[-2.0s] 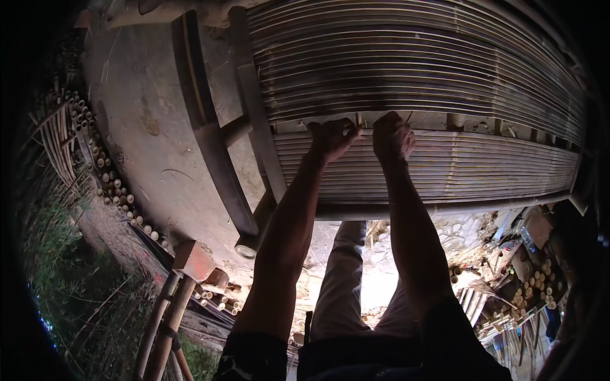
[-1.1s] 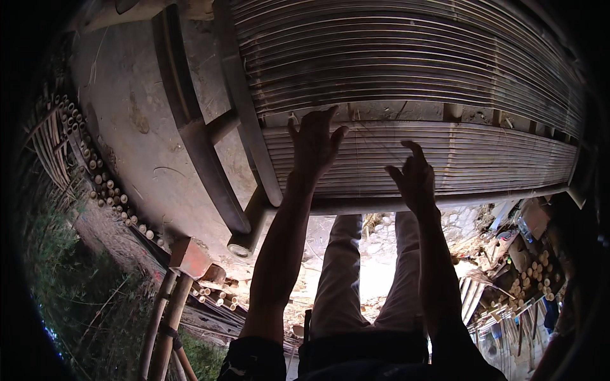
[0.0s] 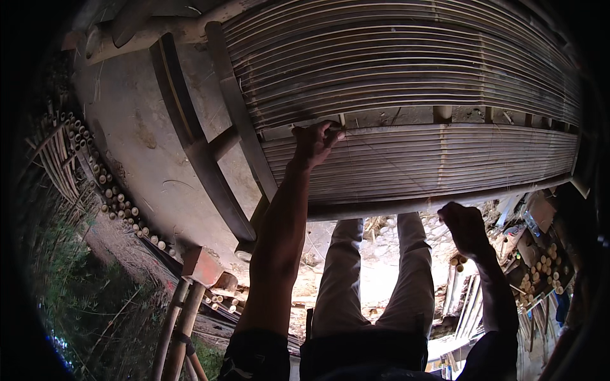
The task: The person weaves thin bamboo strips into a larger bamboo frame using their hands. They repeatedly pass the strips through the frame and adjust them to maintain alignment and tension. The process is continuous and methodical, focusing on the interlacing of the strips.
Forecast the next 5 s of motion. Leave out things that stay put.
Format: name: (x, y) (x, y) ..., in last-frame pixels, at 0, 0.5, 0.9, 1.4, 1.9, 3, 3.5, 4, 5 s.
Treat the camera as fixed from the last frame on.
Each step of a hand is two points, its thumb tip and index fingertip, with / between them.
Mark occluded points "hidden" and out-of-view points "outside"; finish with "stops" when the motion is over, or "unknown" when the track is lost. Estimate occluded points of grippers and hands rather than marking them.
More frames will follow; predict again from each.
thin binding strip: (391, 170) (423, 189) (472, 210) (438, 166) (365, 139) (349, 129) (389, 178) (359, 168) hidden
long bamboo slat: (440, 125) (440, 125) (440, 125) (441, 114) (435, 118) (428, 120) (439, 121) (433, 119) (484, 122)
left hand: (345, 132)/(335, 127) (364, 116)/(361, 120) (359, 116)/(365, 123) (333, 113)/(322, 114) (332, 126)/(325, 127) (328, 118)/(327, 112) (338, 122)/(333, 125) (329, 122)/(321, 134) (471, 115)/(463, 108)
right hand: (442, 218)/(442, 216) (475, 241)/(471, 225) (504, 225)/(505, 215) (510, 190)/(504, 183) (394, 111)/(396, 114) (359, 142)/(366, 119) (496, 223)/(457, 213) (379, 233)/(378, 228) (479, 140)/(482, 137)

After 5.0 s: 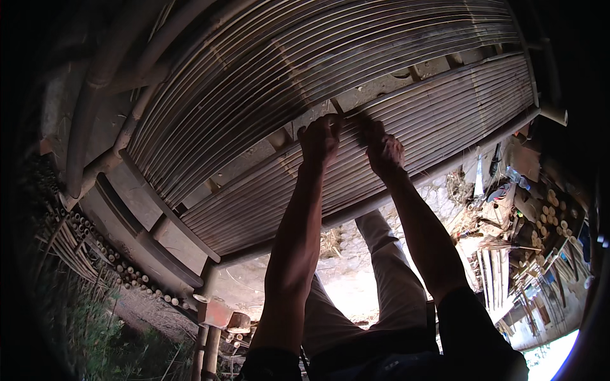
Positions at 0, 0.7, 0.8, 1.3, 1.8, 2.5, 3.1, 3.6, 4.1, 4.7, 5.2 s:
thin binding strip: (353, 129) (342, 113) (322, 117) (336, 118) (381, 108) (388, 118) (344, 121) (386, 162) (410, 114) (393, 140) hidden
left hand: (339, 120)/(333, 115) (330, 110)/(330, 105) (321, 118)/(321, 110) (299, 136)/(300, 137) (306, 129)/(301, 125) (332, 111)/(333, 107) (335, 122)/(328, 114) (341, 116)/(334, 120) (343, 115)/(332, 125) (339, 118)/(331, 125) (359, 203)/(348, 178)
right hand: (371, 138)/(375, 133) (355, 103)/(360, 109) (328, 115)/(331, 117) (375, 103)/(359, 85) (475, 86)/(471, 80) (335, 116)/(339, 114) (356, 128)/(347, 105) (428, 229)/(431, 236) (439, 136)/(446, 122) (444, 157)/(447, 151) (464, 239)/(461, 238)

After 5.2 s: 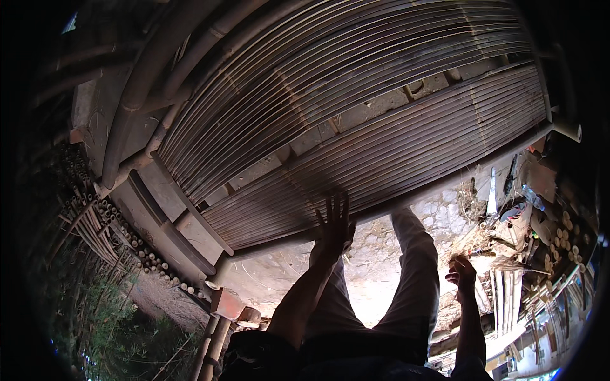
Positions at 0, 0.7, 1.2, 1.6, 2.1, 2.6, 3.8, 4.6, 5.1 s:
thin binding strip: hidden (426, 133) (435, 107) (398, 112) (412, 103) (447, 141) (463, 128) hidden hidden
thin binding strip: hidden hidden hidden hidden hidden hidden hidden (508, 104) (534, 75)
left hand: (355, 215)/(344, 192) (396, 107)/(385, 111) (405, 106)/(393, 113) (398, 113)/(393, 109) (399, 110)/(397, 113) (404, 108)/(397, 110) (400, 113)/(389, 108) (496, 70)/(486, 71) (498, 76)/(491, 70)
right hand: (458, 259)/(456, 257) (468, 159)/(464, 150) (472, 79)/(471, 87) (398, 109)/(399, 110) (429, 94)/(415, 83) (501, 203)/(502, 210) (522, 150)/(511, 134) (521, 134)/(522, 131) (563, 75)/(561, 72)

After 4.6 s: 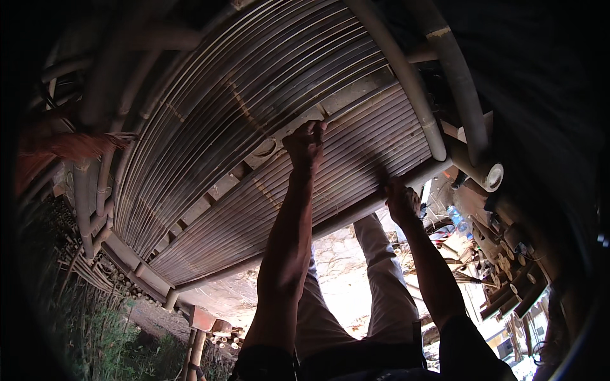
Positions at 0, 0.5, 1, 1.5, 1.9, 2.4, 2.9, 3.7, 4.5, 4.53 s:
thin binding strip: (355, 157) (382, 113) (324, 132) (328, 134) (367, 179) (371, 150) (377, 157) hidden hidden hidden
left hand: (323, 123)/(316, 125) (326, 130)/(314, 128) (320, 124)/(316, 125) (313, 138)/(306, 128) (328, 120)/(324, 127) (324, 127)/(319, 132) (323, 126)/(319, 130) (257, 174)/(236, 163) (316, 134)/(300, 119) (325, 128)/(309, 113)
right hand: (385, 186)/(392, 180) (453, 91)/(450, 85) (316, 123)/(318, 124) (354, 150)/(352, 121) (423, 248)/(426, 257) (425, 185)/(434, 173) (429, 216)/(430, 211) (549, 167)/(552, 149) (406, 90)/(405, 91) (400, 87)/(399, 89)

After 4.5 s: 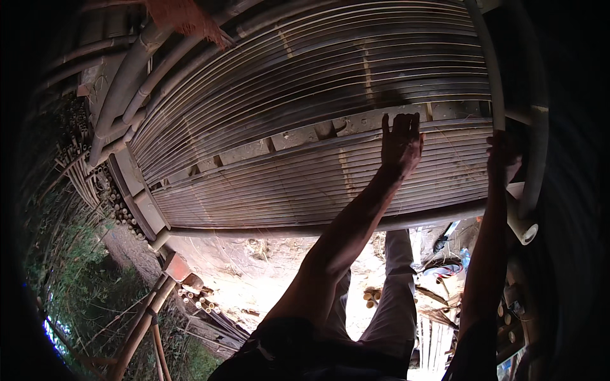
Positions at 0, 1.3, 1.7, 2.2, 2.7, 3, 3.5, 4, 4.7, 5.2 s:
thin binding strip: hidden hidden hidden hidden hidden (302, 170) (312, 151) (284, 154) (262, 162) (301, 187)
thin binding strip: hidden (439, 184) (476, 121) (462, 156) hidden hidden hidden hidden hidden hidden
left hand: (424, 134)/(417, 114) (418, 122)/(413, 119) (420, 122)/(414, 125) (422, 124)/(413, 120) (266, 157)/(259, 152) (278, 154)/(276, 156) (278, 154)/(277, 157) (284, 150)/(287, 141) (253, 168)/(251, 166) (279, 156)/(278, 142)
right hand: (495, 132)/(492, 133) (460, 253)/(466, 256) (523, 135)/(524, 117) (500, 186)/(508, 187) (502, 240)/(522, 234) (320, 187)/(330, 174) (360, 123)/(369, 111) (278, 147)/(287, 146) (270, 152)/(269, 139) (317, 241)/(335, 218)

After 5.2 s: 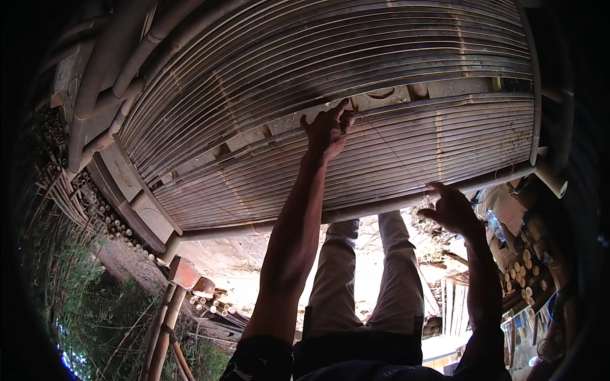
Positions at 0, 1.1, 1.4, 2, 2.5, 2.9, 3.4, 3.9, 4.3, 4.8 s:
thin binding strip: hidden hidden hidden (299, 175) (312, 149) (287, 135) (289, 132) (276, 136) (263, 138) (309, 187)
thin binding strip: (389, 154) (414, 148) hidden hidden hidden hidden hidden hidden hidden hidden
left hand: (355, 118)/(345, 104) (356, 118)/(347, 115) (347, 96)/(342, 103) (271, 140)/(270, 140) (281, 138)/(276, 145) (283, 134)/(288, 126) (274, 130)/(273, 130) (280, 126)/(286, 119) (251, 146)/(256, 147) (283, 137)/(282, 134)
right hand: (418, 213)/(428, 186) (476, 176)/(468, 166) (493, 208)/(506, 199) (332, 212)/(342, 202) (348, 118)/(354, 109) (278, 139)/(286, 134) (292, 127)/(298, 122) (265, 141)/(273, 135) (277, 123)/(269, 109) (338, 249)/(348, 257)

